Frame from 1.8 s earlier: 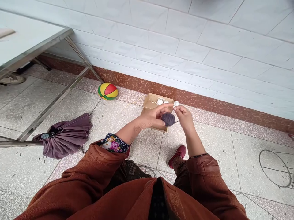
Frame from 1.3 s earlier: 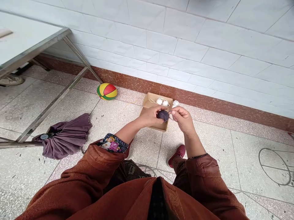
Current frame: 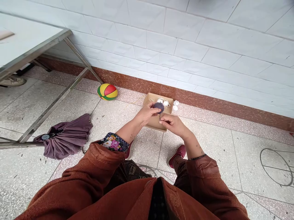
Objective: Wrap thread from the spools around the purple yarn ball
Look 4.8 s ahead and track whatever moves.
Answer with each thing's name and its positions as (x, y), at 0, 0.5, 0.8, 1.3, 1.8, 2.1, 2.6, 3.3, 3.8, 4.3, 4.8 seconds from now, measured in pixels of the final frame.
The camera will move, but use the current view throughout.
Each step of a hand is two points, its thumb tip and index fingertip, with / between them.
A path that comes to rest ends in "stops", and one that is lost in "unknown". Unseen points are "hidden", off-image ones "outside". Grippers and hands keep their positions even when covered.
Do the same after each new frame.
purple yarn ball: (158, 108) (167, 114) (160, 107) (167, 111) (161, 111) (169, 118) (165, 111) (165, 108) (171, 112) (171, 126) (161, 120)
left hand: (161, 111)/(160, 105) (166, 120)/(171, 109) (162, 111)/(162, 104) (166, 116)/(169, 106) (164, 114)/(163, 110) (168, 123)/(173, 110) (164, 111)/(167, 106) (166, 109)/(168, 105) (170, 113)/(174, 104) (171, 130)/(176, 115) (163, 121)/(161, 113)
right hand: (158, 121)/(161, 125) (168, 110)/(171, 115) (161, 120)/(162, 123) (170, 110)/(169, 114) (164, 116)/(163, 118) (170, 109)/(170, 113) (167, 115)/(165, 117) (165, 116)/(166, 120) (173, 110)/(173, 115) (177, 112)/(177, 116) (157, 131)/(156, 132)

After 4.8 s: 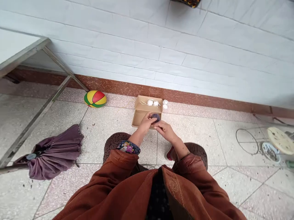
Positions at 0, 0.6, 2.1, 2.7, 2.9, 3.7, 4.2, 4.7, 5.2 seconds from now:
purple yarn ball: (155, 118) (141, 124) (151, 133) (151, 134) (152, 135) (152, 139) (148, 138) (150, 139) (161, 153)
left hand: (158, 118)/(154, 112) (141, 125)/(142, 117) (152, 136)/(150, 120) (152, 138)/(151, 123) (156, 139)/(153, 124) (157, 147)/(154, 129) (150, 140)/(147, 127) (149, 144)/(150, 127) (162, 160)/(163, 135)
right hand: (154, 127)/(153, 128) (143, 134)/(144, 137) (153, 151)/(155, 152) (156, 143)/(157, 144) (156, 153)/(155, 153) (153, 160)/(151, 158) (149, 162)/(151, 163) (155, 141)/(155, 144) (161, 135)/(162, 138)

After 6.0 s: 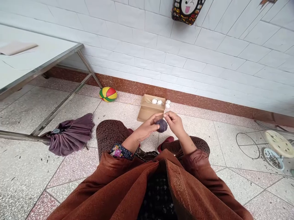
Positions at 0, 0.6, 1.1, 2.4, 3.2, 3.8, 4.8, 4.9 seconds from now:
purple yarn ball: (161, 125) (162, 127) (155, 121) (163, 125) (167, 131) (160, 124) (163, 128) (165, 129)
left hand: (161, 126)/(163, 115) (162, 127)/(164, 116) (158, 122)/(155, 116) (166, 127)/(166, 119) (166, 131)/(168, 121) (163, 128)/(163, 120) (165, 132)/(164, 118) (166, 133)/(166, 118)
right hand: (163, 114)/(164, 119) (162, 115)/(162, 119) (158, 133)/(157, 136) (164, 121)/(164, 125) (174, 110)/(170, 113) (160, 136)/(161, 139) (166, 124)/(164, 127) (165, 120)/(165, 124)

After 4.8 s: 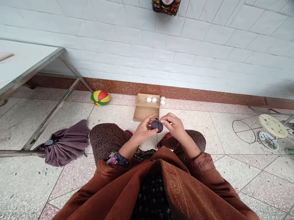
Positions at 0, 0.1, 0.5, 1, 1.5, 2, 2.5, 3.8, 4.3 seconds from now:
purple yarn ball: (157, 126) (158, 127) (151, 122) (151, 121) (157, 127) (152, 122) (153, 122) (153, 123) (157, 128)
left hand: (159, 130)/(157, 115) (159, 131)/(158, 115) (153, 125)/(153, 116) (154, 125)/(152, 115) (157, 130)/(157, 116) (155, 125)/(153, 116) (153, 124)/(154, 118) (153, 127)/(155, 116) (156, 132)/(157, 117)
right hand: (159, 122)/(158, 124) (159, 118)/(158, 121) (153, 139)/(153, 142) (152, 130)/(152, 134) (158, 116)/(158, 120) (156, 133)/(154, 134) (154, 133)/(155, 137) (155, 127)/(155, 132) (157, 115)/(157, 119)

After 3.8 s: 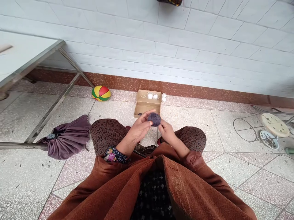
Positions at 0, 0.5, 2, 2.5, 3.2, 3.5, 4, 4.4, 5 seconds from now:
purple yarn ball: (154, 119) (157, 124) (152, 99) (145, 87) (154, 90) (151, 90) (156, 94) (154, 92) (155, 97)
left hand: (154, 123)/(155, 112) (157, 128)/(158, 113) (152, 102)/(154, 92) (149, 90)/(149, 83) (154, 91)/(157, 86) (154, 93)/(153, 87) (157, 96)/(160, 87) (153, 91)/(155, 88) (156, 100)/(155, 93)
right hand: (155, 123)/(155, 128) (158, 112)/(158, 115) (154, 87)/(155, 92) (148, 101)/(150, 105) (157, 94)/(158, 97) (155, 99)/(157, 102) (158, 93)/(159, 96) (157, 96)/(156, 98) (161, 91)/(161, 95)

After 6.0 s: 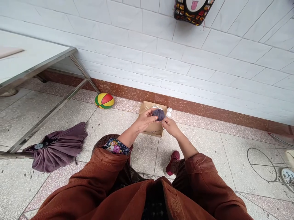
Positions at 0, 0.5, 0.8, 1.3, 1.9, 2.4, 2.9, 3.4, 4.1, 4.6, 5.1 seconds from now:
purple yarn ball: (158, 115) (163, 124) (164, 120) (158, 117) (155, 112) (159, 116) (157, 116) (157, 115) (161, 122) (157, 115) (159, 119)
left hand: (158, 118)/(159, 111) (163, 129)/(163, 120) (163, 125)/(161, 115) (160, 123)/(157, 114) (157, 116)/(152, 109) (159, 119)/(158, 112) (158, 122)/(159, 113) (160, 119)/(160, 110) (161, 126)/(167, 117) (158, 119)/(158, 111) (160, 125)/(161, 115)
right hand: (158, 121)/(159, 123) (170, 114)/(169, 117) (161, 118)/(162, 121) (163, 119)/(163, 121) (155, 126)/(154, 127) (162, 117)/(163, 120) (167, 117)/(165, 119) (157, 121)/(160, 125) (166, 113)/(167, 116) (158, 122)/(159, 124) (171, 112)/(168, 115)

